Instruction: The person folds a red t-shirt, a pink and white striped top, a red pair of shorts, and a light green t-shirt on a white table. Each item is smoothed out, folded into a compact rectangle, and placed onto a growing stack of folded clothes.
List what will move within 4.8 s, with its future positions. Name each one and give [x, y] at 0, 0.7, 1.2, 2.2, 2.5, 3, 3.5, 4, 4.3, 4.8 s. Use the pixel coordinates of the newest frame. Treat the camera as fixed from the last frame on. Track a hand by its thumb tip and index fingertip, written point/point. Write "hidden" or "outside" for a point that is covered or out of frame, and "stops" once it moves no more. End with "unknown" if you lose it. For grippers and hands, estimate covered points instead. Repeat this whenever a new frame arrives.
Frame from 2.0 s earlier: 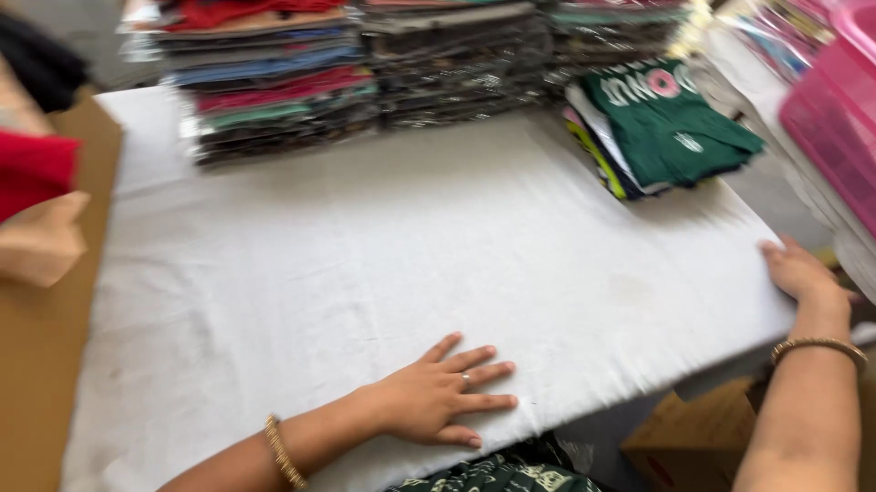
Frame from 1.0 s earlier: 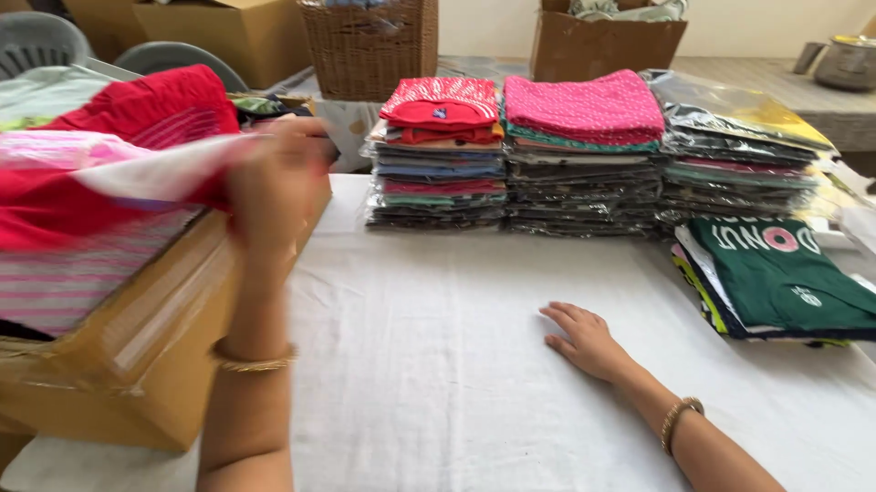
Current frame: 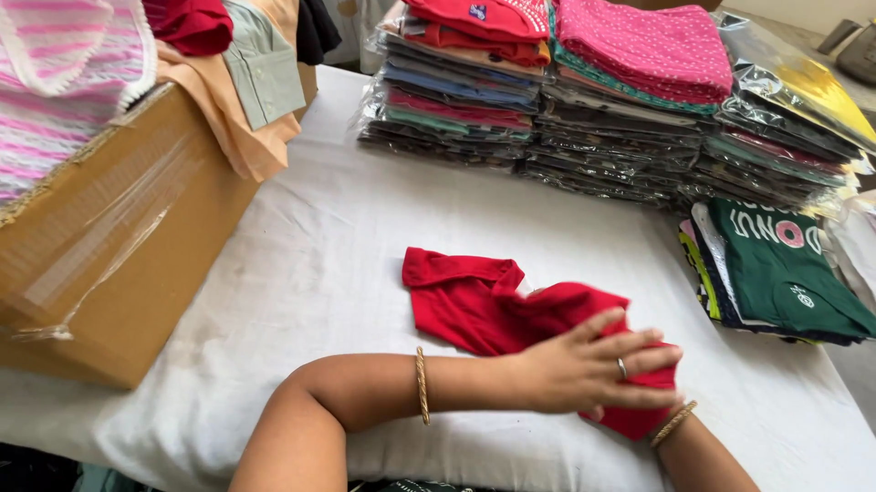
red t-shirt with white print: [541, 325] [550, 317] [505, 249] [511, 226] [487, 237] [494, 249] [485, 294] [478, 304] [484, 285] [470, 287]
left hand: [608, 394]/[683, 393] [576, 279]/[580, 265] [411, 171]/[396, 154] [418, 152]/[425, 124] [397, 310]/[422, 264] [349, 265]/[359, 258] [485, 301]/[494, 263] [373, 197]/[368, 185] [369, 161]/[368, 156] [457, 248]/[459, 218]
right hand: [578, 362]/[573, 326] [519, 351]/[519, 294] [666, 226]/[661, 217] [664, 179]/[668, 162] [547, 302]/[544, 277] [646, 326]/[634, 314] [509, 299]/[513, 257] [607, 249]/[613, 236] [624, 214]/[633, 209] [501, 245]/[505, 208]

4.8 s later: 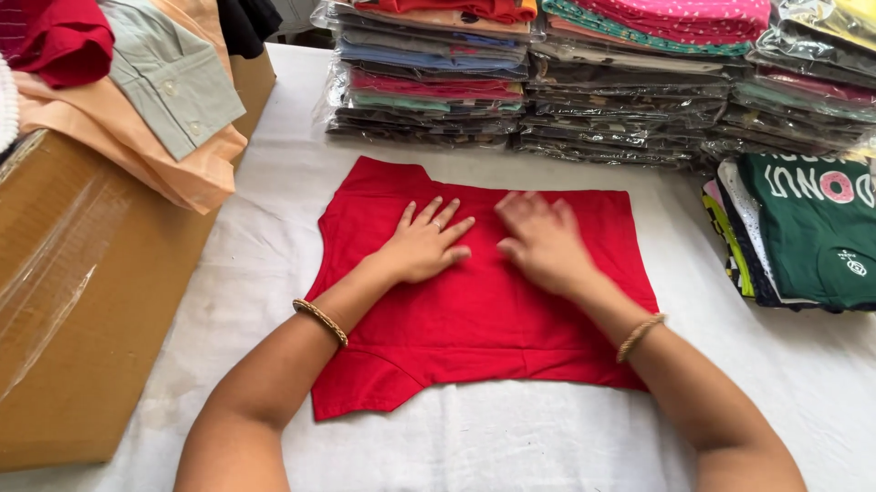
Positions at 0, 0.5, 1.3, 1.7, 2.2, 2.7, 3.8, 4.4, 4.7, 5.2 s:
red t-shirt with white print: [479, 287] [489, 283] [482, 284] [492, 285] [501, 267] [479, 276] [491, 265] [490, 280] stops
left hand: [463, 246]/[463, 210] [417, 205]/[392, 178] [360, 426]/[369, 364] [348, 324]/[361, 312] [342, 298]/[369, 278] [407, 322]/[403, 270] [377, 182]/[372, 169] [396, 217]/[407, 203] [436, 252]/[440, 214] [348, 200]/[360, 181]
right hand: [512, 239]/[515, 197] [570, 230]/[590, 203] [665, 414]/[659, 376] [680, 357]/[671, 351] [669, 328]/[662, 309] [597, 322]/[595, 279] [615, 210]/[614, 204] [597, 236]/[577, 218] [563, 252]/[561, 221] [594, 235]/[601, 203]

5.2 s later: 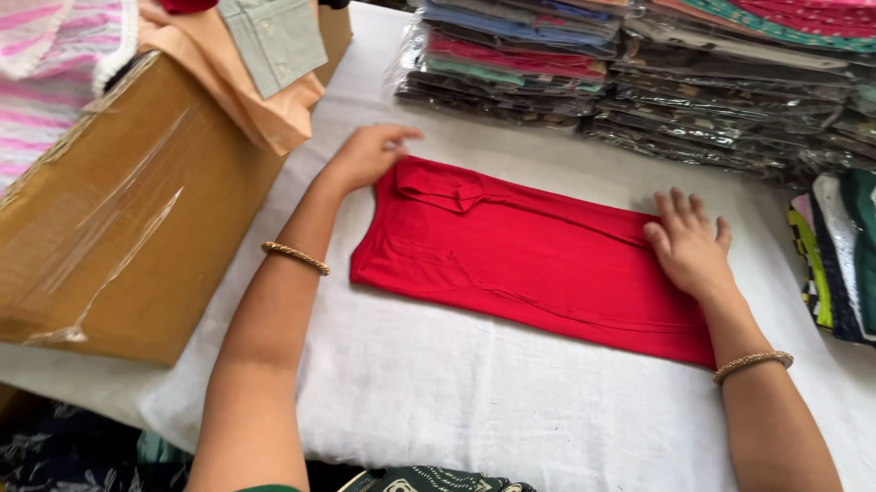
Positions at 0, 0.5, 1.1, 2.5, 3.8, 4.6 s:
left hand: [405, 153]/[419, 135] [422, 189]/[430, 186] [399, 150]/[410, 146] [392, 163]/[419, 152] [404, 159]/[410, 139] [404, 160]/[408, 138]
right hand: [655, 220]/[668, 188] [654, 251]/[660, 222] [684, 251]/[683, 250] [707, 245]/[700, 226] [695, 224]/[700, 215] [651, 236]/[653, 205]

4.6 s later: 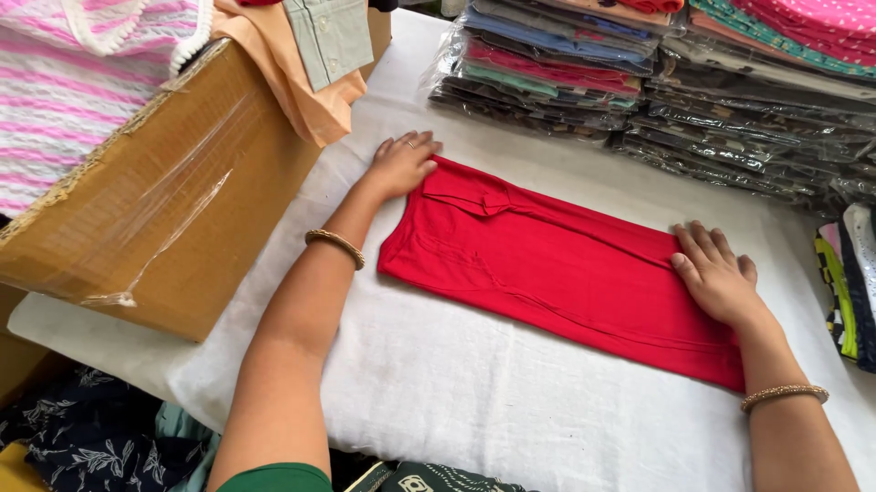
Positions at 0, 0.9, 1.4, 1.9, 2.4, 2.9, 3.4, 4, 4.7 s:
red t-shirt with white print: [561, 271] [560, 265] [552, 270] [575, 266] [566, 259] [568, 263] [544, 255] [493, 241] [460, 238]
left hand: [434, 165]/[440, 145] [450, 143]/[462, 128] [395, 248]/[405, 237] [361, 228]/[363, 226] [388, 271]/[388, 269] [493, 303]/[490, 281] [724, 367]/[723, 364] [540, 295]/[539, 284] [396, 274]/[370, 248]
right hand: [676, 257]/[679, 227] [672, 257]/[677, 228] [609, 352]/[597, 310] [622, 351]/[622, 325] [624, 335]/[612, 308] [766, 296]/[753, 295] [708, 248]/[717, 240] [585, 160]/[573, 147] [427, 160]/[427, 146]

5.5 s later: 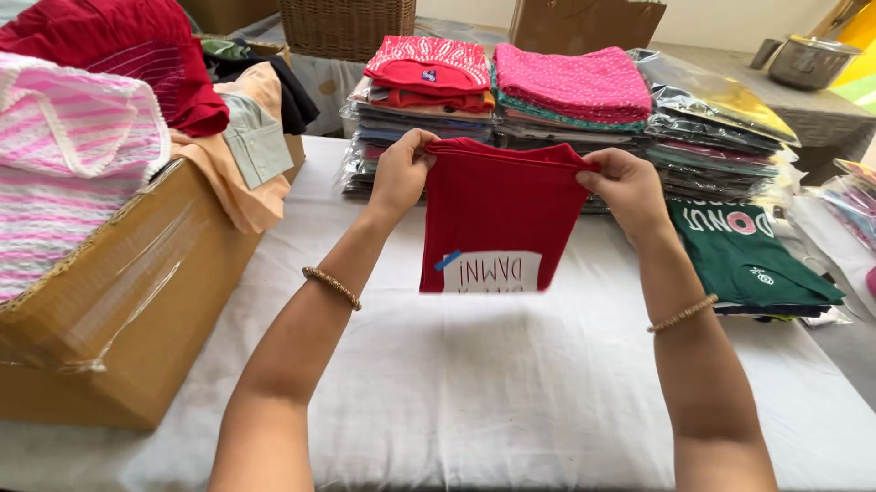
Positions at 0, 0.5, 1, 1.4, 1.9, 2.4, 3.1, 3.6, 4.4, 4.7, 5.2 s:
red t-shirt with white print: [495, 216] [502, 297] [502, 302] [502, 297] [504, 290] [643, 286] [742, 238] [741, 241] [748, 243] stops
pink and white striped top: [68, 161] [68, 161] [68, 161] [68, 161] [68, 161] [68, 161] [68, 161] [68, 161] [68, 161] outside [506, 230]
left hand: [432, 155]/[439, 145] [424, 296]/[460, 293] [495, 268]/[487, 240] [458, 255]/[452, 233] [449, 317]/[455, 308] [584, 214]/[596, 209] [730, 268]/[722, 260] [729, 287]/[723, 281] [233, 74]/[225, 51] [94, 93]/[64, 85] [615, 247]/[663, 225]
right hand: [581, 177]/[580, 164] [579, 320]/[565, 297] [505, 267]/[510, 242] [539, 263]/[558, 249] [509, 359]/[522, 302] [744, 280]/[750, 259] [834, 277]/[816, 257] [827, 297]/[806, 275] [741, 223]/[739, 221] [661, 169]/[655, 163] [592, 204]/[585, 179]

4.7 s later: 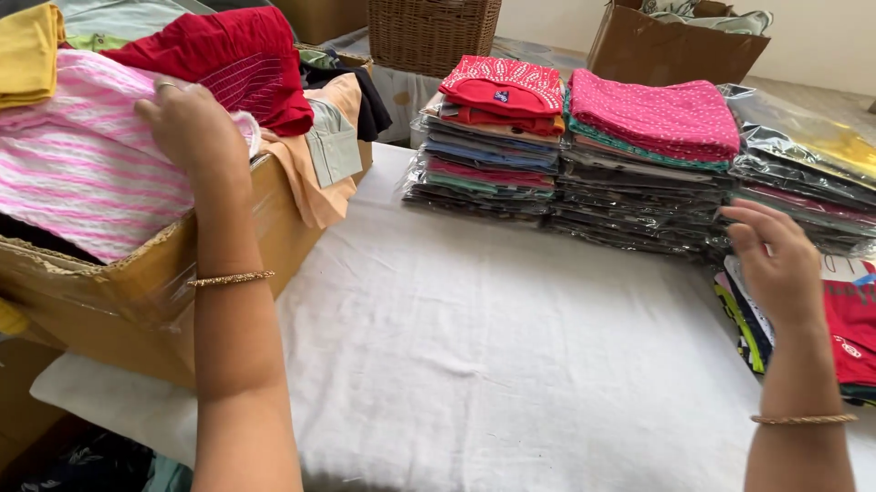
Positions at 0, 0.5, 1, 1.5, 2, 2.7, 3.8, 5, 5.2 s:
pink and white striped top: [96, 161] [555, 264] [630, 346] [621, 316] [540, 301] [592, 278] [775, 295] [527, 301] [531, 305]
left hand: [197, 98]/[174, 90] [674, 299]/[733, 285] [581, 327]/[597, 265] [495, 232]/[521, 222] [465, 203]/[470, 186] [556, 186]/[580, 155] [753, 183]/[802, 128] [486, 257]/[480, 238] [489, 266]/[482, 241]
right hand: [736, 220]/[729, 211] [653, 249]/[647, 222] [709, 297]/[694, 283] [871, 285]/[854, 285] [625, 266]/[627, 246] [760, 216]/[752, 206] outside [562, 271]/[571, 253] [659, 278]/[675, 277]

